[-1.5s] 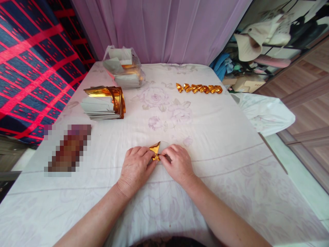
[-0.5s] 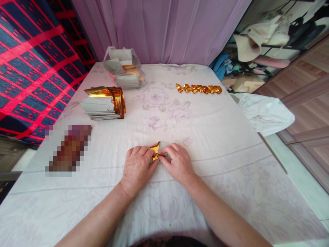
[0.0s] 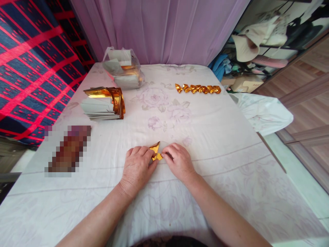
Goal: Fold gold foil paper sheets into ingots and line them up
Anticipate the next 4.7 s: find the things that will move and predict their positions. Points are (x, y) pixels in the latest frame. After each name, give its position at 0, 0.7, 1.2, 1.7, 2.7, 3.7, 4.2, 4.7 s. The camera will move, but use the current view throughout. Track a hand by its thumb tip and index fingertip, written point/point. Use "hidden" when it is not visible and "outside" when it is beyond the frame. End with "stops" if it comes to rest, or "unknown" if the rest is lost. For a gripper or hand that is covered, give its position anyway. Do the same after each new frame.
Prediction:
left hand: (155, 159)/(153, 158) (155, 159)/(153, 158) (149, 161)/(154, 157) (153, 160)/(154, 157) (153, 160)/(154, 157) (153, 160)/(154, 157) (152, 160)/(154, 157) (158, 161)/(154, 157)
right hand: (164, 152)/(163, 156) (164, 154)/(162, 155) (164, 154)/(163, 156) (159, 157)/(162, 155) (163, 154)/(161, 155) (165, 154)/(161, 154) (169, 154)/(161, 154) (171, 148)/(165, 142)

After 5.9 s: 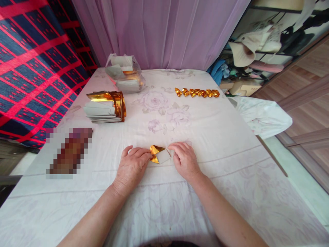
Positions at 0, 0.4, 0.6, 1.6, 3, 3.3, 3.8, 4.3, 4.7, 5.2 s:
left hand: (147, 157)/(152, 158) (154, 164)/(152, 155) (153, 163)/(152, 154) (152, 159)/(151, 155) (156, 158)/(154, 160) (155, 159)/(154, 160) (155, 159)/(153, 159) (155, 167)/(160, 156) stops
right hand: (176, 154)/(166, 149) (173, 156)/(164, 152) (174, 157)/(163, 153) (164, 160)/(158, 161) (165, 154)/(163, 155) (170, 158)/(164, 156) (167, 161)/(160, 156) stops

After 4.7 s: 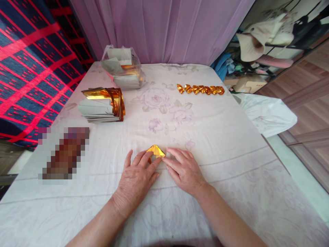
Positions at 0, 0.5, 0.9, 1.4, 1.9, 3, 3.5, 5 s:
left hand: (156, 170)/(161, 158) (156, 170)/(161, 158) (155, 170)/(161, 158) (155, 170)/(160, 159) (156, 170)/(160, 159) (150, 164)/(159, 160) (149, 166)/(159, 160) (148, 166)/(159, 160)
right hand: (169, 164)/(161, 159) (169, 164)/(161, 159) (169, 164)/(161, 158) (168, 162)/(161, 157) (170, 162)/(162, 157) (166, 166)/(158, 163) (164, 169)/(156, 167) (163, 170)/(157, 168)

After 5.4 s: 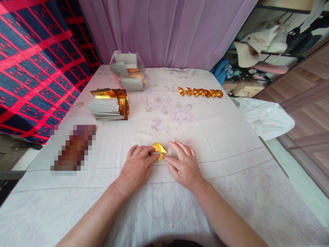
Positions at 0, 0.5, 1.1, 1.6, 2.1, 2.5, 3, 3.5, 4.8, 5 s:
left hand: (149, 162)/(161, 157) (150, 162)/(162, 157) (151, 161)/(161, 156) (149, 161)/(157, 148) (150, 156)/(152, 149) (152, 156)/(153, 152) (152, 154)/(152, 154) (151, 150)/(151, 151) (151, 147)/(151, 146) (152, 147)/(151, 146)
right hand: (169, 161)/(163, 158) (165, 165)/(160, 162) (167, 163)/(159, 158) (167, 160)/(160, 156) (165, 159)/(159, 153) (164, 157)/(159, 152) (165, 155)/(160, 153) (164, 148)/(163, 151) (161, 147)/(162, 147) (162, 147)/(162, 146)

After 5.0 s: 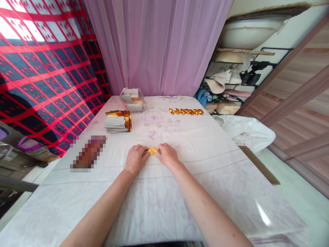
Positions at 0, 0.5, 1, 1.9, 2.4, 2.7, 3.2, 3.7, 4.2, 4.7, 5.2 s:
left hand: (149, 152)/(148, 151) (149, 152)/(148, 150) (147, 157)/(151, 154) (153, 161)/(154, 154) (152, 161)/(155, 154) (152, 162)/(155, 154) (151, 162)/(153, 154) (150, 164)/(152, 156) (148, 173)/(149, 162) (148, 173)/(148, 162) (144, 175)/(148, 163)
right hand: (157, 153)/(157, 152) (156, 153)/(157, 151) (159, 155)/(155, 154) (159, 154)/(153, 152) (164, 155)/(157, 154) (161, 154)/(158, 157) (158, 154)/(157, 155) (155, 153)/(152, 153) (155, 157)/(147, 156) stops

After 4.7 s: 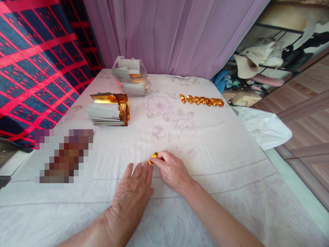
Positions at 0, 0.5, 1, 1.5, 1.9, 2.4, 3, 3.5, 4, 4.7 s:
left hand: (151, 185)/(151, 169) (146, 190)/(151, 172) (145, 184)/(148, 167) (147, 182)/(150, 166) (147, 183)/(149, 166) (147, 172)/(147, 167) (150, 162)/(149, 158) (151, 160)/(150, 159) (152, 161)/(152, 161) (153, 162)/(154, 157)
right hand: (158, 163)/(150, 160) (159, 162)/(151, 158) (160, 162)/(152, 158) (160, 163)/(152, 156) (160, 162)/(152, 155) (163, 161)/(156, 153) (168, 158)/(164, 158) (168, 159)/(164, 159) (166, 160)/(164, 163) (165, 161)/(163, 158)

